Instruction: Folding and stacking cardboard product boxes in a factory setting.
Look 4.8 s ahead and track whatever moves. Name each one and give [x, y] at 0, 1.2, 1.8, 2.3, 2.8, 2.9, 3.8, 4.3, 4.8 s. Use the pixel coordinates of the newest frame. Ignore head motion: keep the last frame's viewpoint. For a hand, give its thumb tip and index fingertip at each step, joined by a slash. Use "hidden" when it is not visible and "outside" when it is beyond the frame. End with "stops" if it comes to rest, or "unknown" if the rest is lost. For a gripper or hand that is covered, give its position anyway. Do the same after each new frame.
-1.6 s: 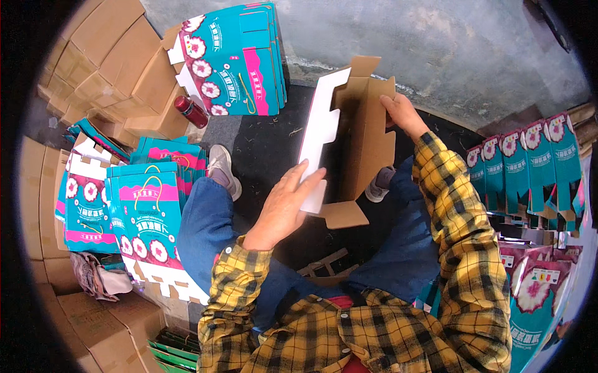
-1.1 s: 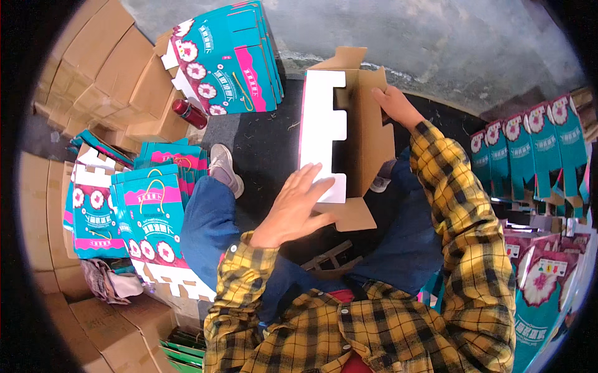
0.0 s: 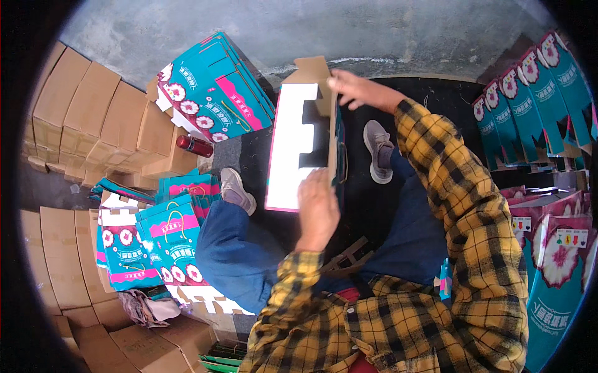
teal and pink cardboard gift box: [305, 140] [295, 157] [300, 167] [299, 161] [299, 161] [292, 164] [287, 151] [301, 170] [306, 182]
left hand: [332, 188]/[325, 168] [290, 191]/[260, 175] [306, 213]/[298, 205] [305, 199]/[290, 182] [307, 201]/[290, 182] [286, 202]/[264, 185] [251, 205]/[246, 189] [247, 211]/[254, 200] [273, 208]/[264, 200]
right hand: [332, 77]/[332, 73] [336, 133]/[332, 102] [339, 109]/[345, 113] [344, 158]/[318, 134] [342, 160]/[325, 144] [339, 154]/[328, 138] [352, 88]/[341, 102] [344, 119]/[343, 129] [331, 158]/[342, 145]

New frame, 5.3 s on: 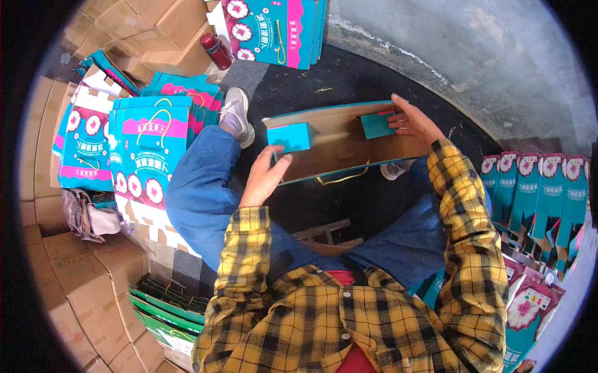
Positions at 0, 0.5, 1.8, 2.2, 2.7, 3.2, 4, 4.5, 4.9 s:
teal and pink cardboard gift box: [341, 143] [342, 145] [340, 144] [390, 104] [450, 145] [441, 150] [465, 158] [462, 143] [462, 143]
left hand: [287, 156]/[281, 150] [281, 149]/[280, 140] [289, 153]/[285, 152] [342, 115]/[329, 99] [429, 154]/[421, 138] [428, 155]/[422, 160] [345, 200]/[340, 189] [273, 201]/[265, 176] [190, 203]/[195, 201]
right hand: [397, 95]/[393, 105] [378, 137]/[389, 108] [381, 131]/[393, 128] [436, 109]/[437, 102] [494, 172]/[484, 172] [452, 153]/[466, 150] [442, 154]/[456, 139] [431, 118]/[427, 101] [394, 152]/[378, 121]

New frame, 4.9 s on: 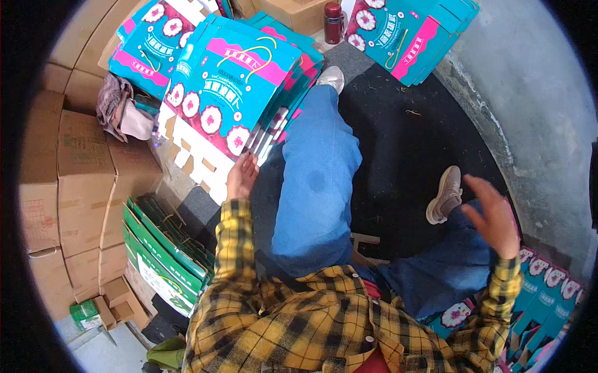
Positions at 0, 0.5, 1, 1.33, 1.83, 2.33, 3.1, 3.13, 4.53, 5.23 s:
teal and pink cardboard gift box: [222, 95] [222, 94] [200, 62] [385, 41] [449, 157] [452, 202] [457, 164] [456, 163] [479, 173] [475, 169]
left hand: [244, 151]/[249, 151] [232, 132]/[245, 129] [223, 108]/[228, 109] [359, 131]/[358, 114] [390, 189]/[391, 182] [373, 179]/[389, 174] [415, 193]/[414, 133] [418, 190]/[416, 132] [411, 231]/[425, 198] [446, 229]/[454, 198]
right hand: [468, 209]/[471, 177] [447, 217]/[447, 193] [453, 209]/[455, 186] [462, 180]/[467, 162] [478, 173]/[480, 164] [490, 197]/[490, 185] [483, 147]/[474, 145] [480, 148]/[470, 146] [509, 143]/[502, 146] [509, 144]/[499, 146]

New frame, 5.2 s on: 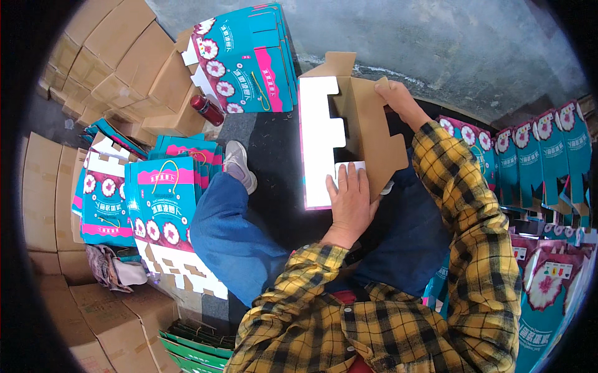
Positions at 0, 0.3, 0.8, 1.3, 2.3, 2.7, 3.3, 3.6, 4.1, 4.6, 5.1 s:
teal and pink cardboard gift box: [348, 135] [331, 143] [314, 151] [317, 154] [323, 169] [333, 180] [316, 152] [319, 163] [314, 165] [318, 165] [321, 169]
left hand: [379, 196]/[361, 169] [319, 217]/[327, 194] [310, 209]/[308, 193] [322, 201]/[309, 179] [245, 199]/[267, 199] [272, 206]/[281, 199] [255, 203]/[256, 192] [264, 199]/[264, 188] [271, 181]/[268, 187] [263, 186]/[269, 188] [254, 191]/[262, 186]
right hand: [375, 81]/[372, 90] [386, 70]/[376, 82] [374, 96]/[365, 115] [356, 160]/[335, 135] [372, 101]/[369, 117] [368, 114]/[353, 117] [383, 130]/[373, 120] [371, 123]/[368, 129] [356, 145]/[361, 140] [348, 104]/[359, 116] [368, 145]/[363, 122]

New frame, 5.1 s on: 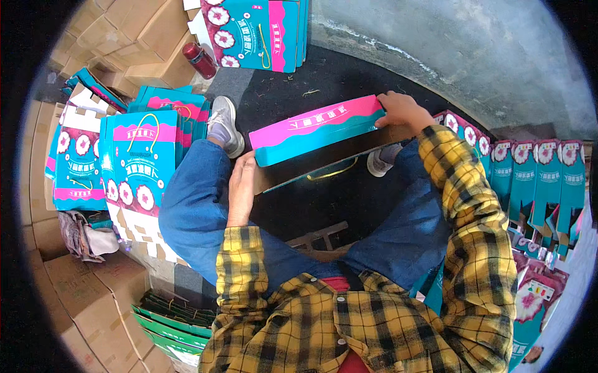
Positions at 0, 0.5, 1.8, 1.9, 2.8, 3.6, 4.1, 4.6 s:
teal and pink cardboard gift box: [325, 140] [327, 140] [391, 91] [416, 86] [474, 147] [475, 136] stops
left hand: [248, 156]/[255, 151] [285, 168]/[254, 142] [330, 122]/[311, 104] [367, 111]/[350, 90] [452, 159]/[443, 150] [330, 230]/[323, 209] [192, 216]/[202, 200] [175, 201]/[182, 195]
right hand: [376, 124]/[375, 98] [370, 117]/[385, 101] [440, 92]/[441, 80] [476, 94]/[471, 88] [447, 140]/[466, 131] [458, 115]/[457, 104] [396, 166]/[384, 145] [389, 166]/[377, 144]

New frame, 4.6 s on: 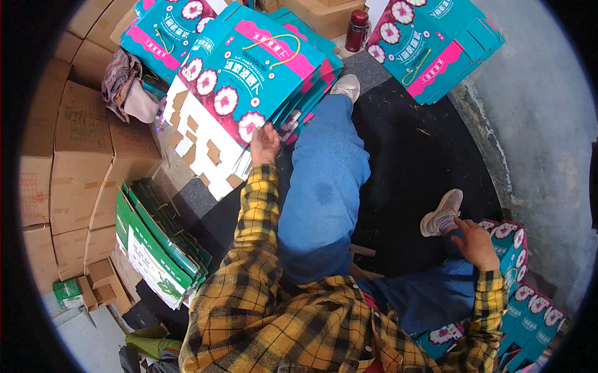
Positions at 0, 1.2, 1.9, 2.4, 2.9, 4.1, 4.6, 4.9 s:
teal and pink cardboard gift box: [238, 86] [224, 69] [454, 129] [479, 172] [492, 181] [476, 194] [472, 205] [469, 208]
left hand: [251, 125]/[261, 125] [215, 85]/[221, 85] [416, 101]/[416, 88] [435, 137]/[438, 127] [426, 148]/[430, 112] [412, 200]/[457, 191] [407, 237]/[446, 218] [406, 245]/[441, 224]
right hand: [456, 237]/[459, 216] [457, 235]/[461, 216] [482, 217]/[492, 200] [523, 206]/[518, 201] [515, 180]/[509, 186] [518, 167]/[511, 172] [509, 177]/[521, 165] [508, 152]/[516, 148]

